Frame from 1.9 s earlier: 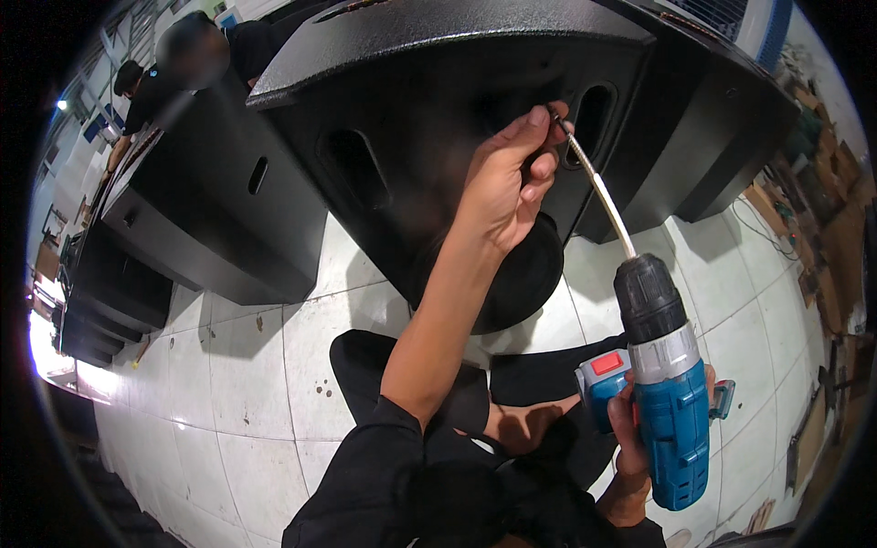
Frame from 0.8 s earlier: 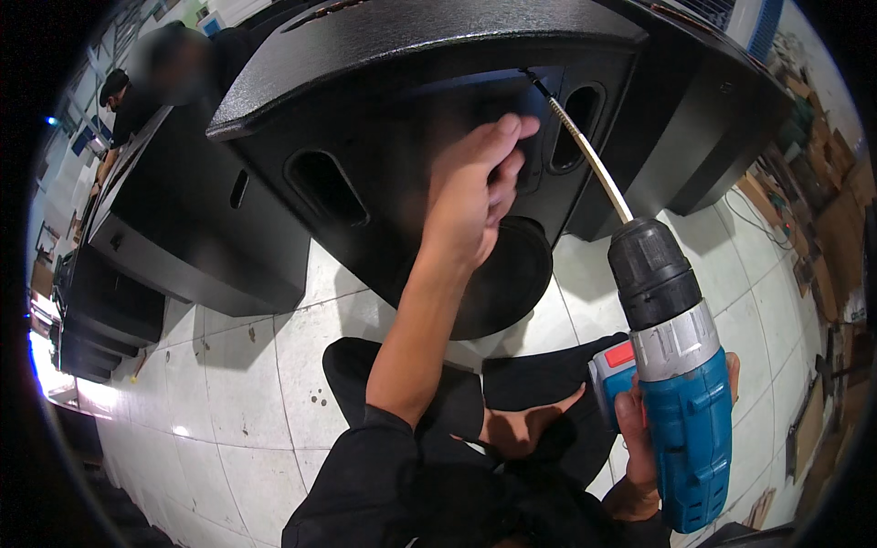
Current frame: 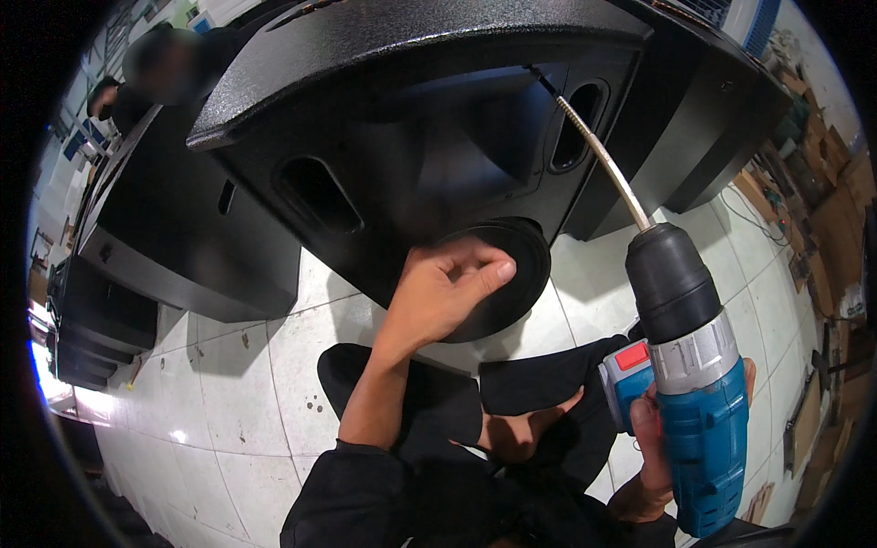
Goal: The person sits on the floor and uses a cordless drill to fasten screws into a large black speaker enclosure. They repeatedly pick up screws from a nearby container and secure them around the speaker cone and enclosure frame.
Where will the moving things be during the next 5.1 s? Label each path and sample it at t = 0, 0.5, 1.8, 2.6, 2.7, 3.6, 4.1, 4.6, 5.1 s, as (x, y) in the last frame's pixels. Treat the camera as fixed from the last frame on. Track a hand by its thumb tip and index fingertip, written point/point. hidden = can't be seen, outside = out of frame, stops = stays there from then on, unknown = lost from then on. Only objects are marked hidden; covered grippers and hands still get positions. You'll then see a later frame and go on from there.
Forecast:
blue cordless drill with long bit: (695, 370) (705, 374) (647, 409) (605, 410) (619, 409) (624, 405) (633, 414) (603, 442) (553, 446)
small black screw: hidden hidden hidden hidden hidden (407, 283) (390, 308) (378, 204) (381, 152)
left hand: (508, 272)/(499, 271) (491, 252)/(483, 242) (459, 422)/(470, 424) (465, 408)/(474, 405) (460, 385)/(469, 386) (386, 276)/(410, 264) (382, 304)/(387, 295) (353, 195)/(407, 197) (366, 160)/(409, 145)
right hand: (665, 413)/(709, 375) (673, 414)/(710, 377) (629, 375)/(613, 351) (613, 439)/(586, 428) (615, 446)/(592, 420) (584, 460)/(616, 378) (587, 476)/(634, 375) (531, 456)/(616, 414) (522, 490)/(563, 440)

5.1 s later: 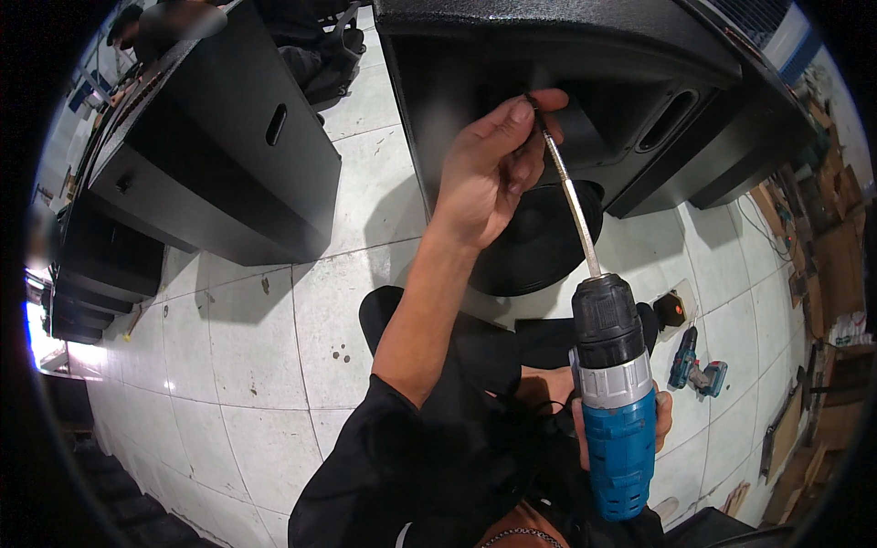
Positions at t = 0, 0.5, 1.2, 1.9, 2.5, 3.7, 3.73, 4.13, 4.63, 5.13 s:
blue cordless drill with long bit: (615, 393) (621, 393) (614, 405) (618, 398) (624, 422) (654, 406) (654, 403) (654, 391) (657, 400) (655, 420)
small black screw: (532, 103) (528, 99) (513, 94) (518, 97) hidden hidden hidden hidden hidden hidden
small black screw: hidden hidden hidden hidden hidden (566, 127) (568, 118) (570, 79) (569, 79) (539, 90)
left hand: (519, 106)/(556, 104) (516, 104)/(556, 103) (416, 37)/outside (422, 38)/outside (384, 189)/(391, 148) (542, 123)/(563, 115) (541, 114)/(566, 109) (549, 85)/(577, 78) (554, 88)/(576, 88) (488, 55)/outside
right hand: (586, 435)/(623, 389) (635, 416)/(635, 378) (577, 419)/(593, 392) (609, 404)/(605, 391) (615, 419)/(641, 410) (634, 418)/(681, 373) (640, 416)/(681, 372) (704, 373)/(674, 364) (708, 399)/(682, 373) (715, 395)/(670, 372)

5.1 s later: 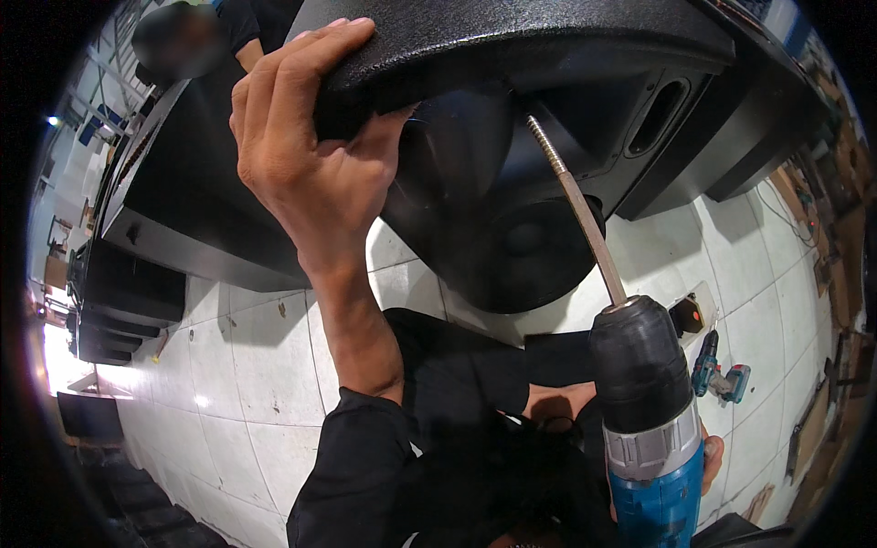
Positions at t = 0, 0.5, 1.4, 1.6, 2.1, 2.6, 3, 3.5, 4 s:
blue cordless drill with long bit: (651, 449) (648, 450) (692, 428) (701, 412) (629, 466) (646, 439) stops
round black speaker cone: (529, 252) (529, 252) (529, 252) (529, 252) (529, 252) (529, 252) (529, 252) (550, 264) (552, 258)
left hand: (415, 88)/(372, 27) (410, 86)/(370, 29) (415, 76)/(379, 26) (421, 78)/(392, 29) (405, 79)/(363, 32) (450, 164)/(439, 148) (514, 236)/(481, 197) (498, 273)/(500, 256) (504, 269)/(508, 258)
right hand: (719, 422)/(674, 394) (699, 414)/(664, 403) (686, 434)/(715, 417) (691, 442)/(720, 425) (615, 485)/(637, 464) (643, 353)/(656, 330) (591, 281)/(587, 273) (596, 271)/(580, 262) (600, 275)/(586, 267)

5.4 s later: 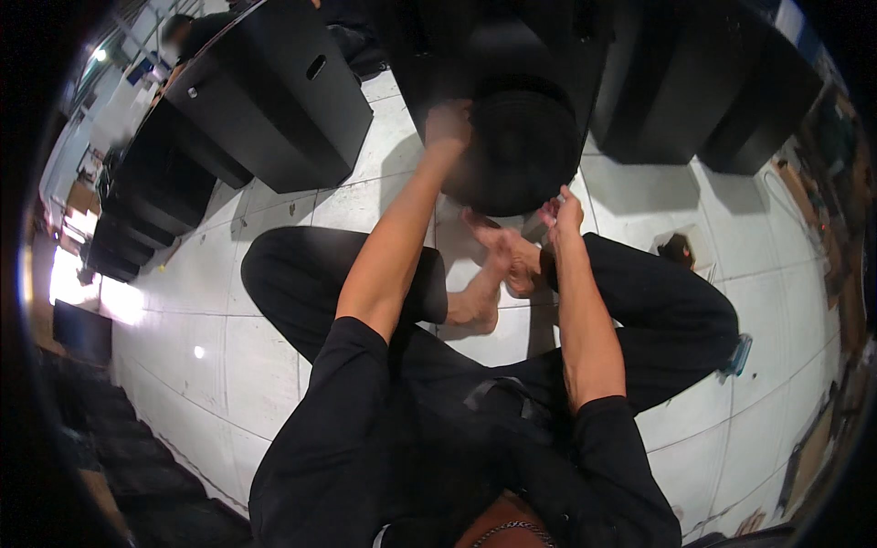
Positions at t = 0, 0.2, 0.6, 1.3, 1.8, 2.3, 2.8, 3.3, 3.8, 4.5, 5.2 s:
round black speaker cone: (513, 151) (514, 151) (522, 164) (523, 135) (524, 128) (523, 126) (517, 121) (507, 137) (510, 135) (509, 135) (501, 126)
left hand: (465, 114)/(470, 102) (466, 110)/(473, 102) (479, 126)/(473, 121) (487, 79)/(488, 73) (491, 87)/(490, 81) (492, 90)/(488, 88) (477, 118)/(470, 118) (482, 192)/(467, 193) (448, 176)/(471, 184) (444, 174)/(467, 178) (441, 177)/(460, 177)
right hand: (564, 186)/(557, 190) (576, 188)/(571, 190) (582, 207)/(568, 211) (575, 166)/(556, 168) (574, 157)/(554, 158) (579, 161)/(560, 162) (574, 162)/(558, 164) (548, 179)/(550, 176) (547, 173)/(553, 175) stops

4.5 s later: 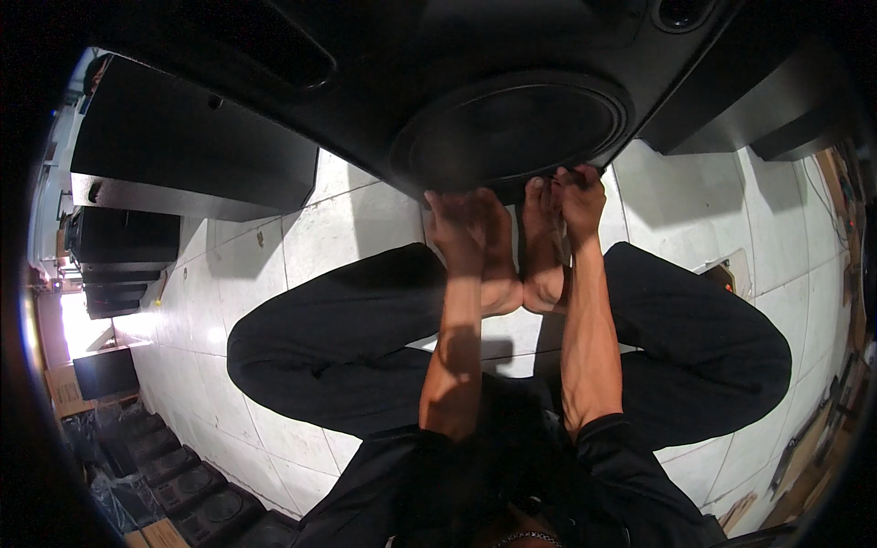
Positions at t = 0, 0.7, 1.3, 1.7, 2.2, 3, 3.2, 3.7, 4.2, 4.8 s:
blue cordless drill with long bit: hidden hidden (640, 475) (630, 482) (632, 472) outside (627, 527) (633, 435) (597, 374) (594, 364)
small black screw: hidden hidden hidden hidden hidden hidden (522, 148) (522, 140) (519, 89) (525, 86)
left hand: (426, 196)/(459, 197) (423, 202)/(449, 202) (702, 304)/(702, 301) (691, 284)/(689, 282) (691, 271)/(691, 270) (489, 113)/(549, 125) (461, 129)/(525, 134) (493, 113)/(529, 129) (506, 92)/(530, 94) (513, 90)/(531, 88)
right hand: (564, 171)/(570, 170) (561, 184)/(579, 174) (698, 401)/(704, 395) (600, 450)/(611, 437) (621, 459)/(639, 450) (653, 450)/(713, 403) (622, 430)/(683, 391) (585, 412)/(648, 359) (603, 360)/(589, 344) (580, 381)/(591, 341)

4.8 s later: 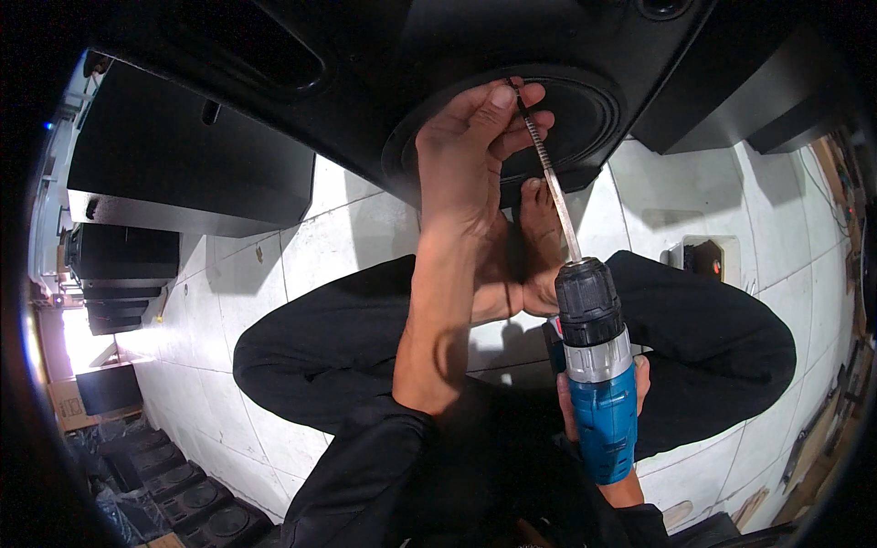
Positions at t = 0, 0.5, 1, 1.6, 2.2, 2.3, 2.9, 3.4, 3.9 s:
blue cordless drill with long bit: (598, 370) (593, 377) (589, 384) (586, 384) (581, 383) (581, 382) (574, 378) (558, 368) (582, 335)
small black screw: (514, 88) (509, 86) (508, 85) (502, 82) (500, 76) (498, 74) (497, 73) (495, 67) (510, 70)
left hand: (502, 92)/(520, 89) (497, 91)/(514, 86) (492, 91)/(518, 89) (483, 88)/(513, 86) (482, 82)/(511, 81) (480, 80)/(509, 80) (477, 82)/(508, 76) (479, 73)/(509, 73) (606, 377)/(581, 319)
right hand: (585, 387)/(594, 346) (593, 375)/(576, 364) (573, 398)/(589, 369) (552, 401)/(598, 363) (545, 406)/(588, 368) (543, 407)/(586, 368) (552, 391)/(569, 361) (564, 369)/(566, 354) (568, 377)/(607, 332)

